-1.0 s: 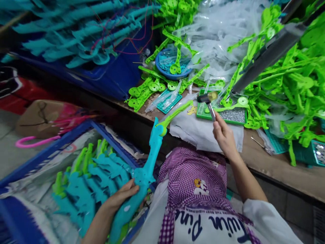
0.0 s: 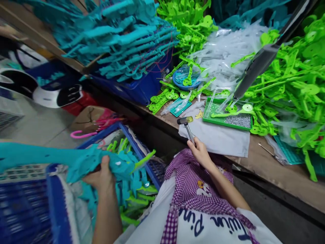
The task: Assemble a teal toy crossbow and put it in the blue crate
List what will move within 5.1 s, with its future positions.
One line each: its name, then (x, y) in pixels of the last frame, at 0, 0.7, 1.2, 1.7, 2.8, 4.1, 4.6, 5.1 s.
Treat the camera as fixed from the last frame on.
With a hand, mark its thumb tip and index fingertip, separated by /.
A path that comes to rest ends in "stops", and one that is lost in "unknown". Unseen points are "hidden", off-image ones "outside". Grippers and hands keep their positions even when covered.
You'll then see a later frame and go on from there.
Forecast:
teal toy crossbow with green arms: (84, 163) (120, 153) (148, 142) (147, 140) (161, 153) (158, 165) (159, 161) (155, 156)
small hammer with black grip: (192, 138) (186, 127) (187, 122) (187, 124) (200, 126) (199, 141) (215, 135) (235, 149)
left hand: (109, 154)/(91, 157) (123, 137)/(135, 142) (172, 146)/(172, 146) (151, 138)/(145, 135) (165, 154)/(162, 151) (162, 163)/(159, 163) (160, 163)/(156, 162) (154, 159)/(150, 155)
right hand: (188, 142)/(194, 148) (179, 129)/(183, 134) (181, 121)/(182, 118) (180, 123)/(182, 117) (198, 126)/(195, 118) (197, 138)/(195, 129) (213, 137)/(211, 128) (208, 141)/(204, 134)

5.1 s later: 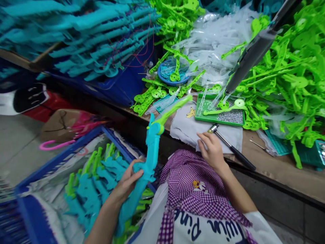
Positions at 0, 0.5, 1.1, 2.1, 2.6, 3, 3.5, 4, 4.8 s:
teal toy crossbow with green arms: (144, 171) (141, 157) (152, 130) (85, 181) (60, 216) outside stops
left hand: (145, 171)/(141, 165) (149, 161)/(138, 158) (153, 131)/(143, 138) (121, 178)/(116, 181) unknown
right hand: (203, 144)/(198, 137) (216, 139)/(221, 118) (212, 152)/(214, 138) (142, 171)/(139, 165) (162, 161)/(164, 158) (172, 162)/(173, 160) (175, 162)/(174, 161) (192, 161)/(188, 161) (192, 162)/(190, 160)

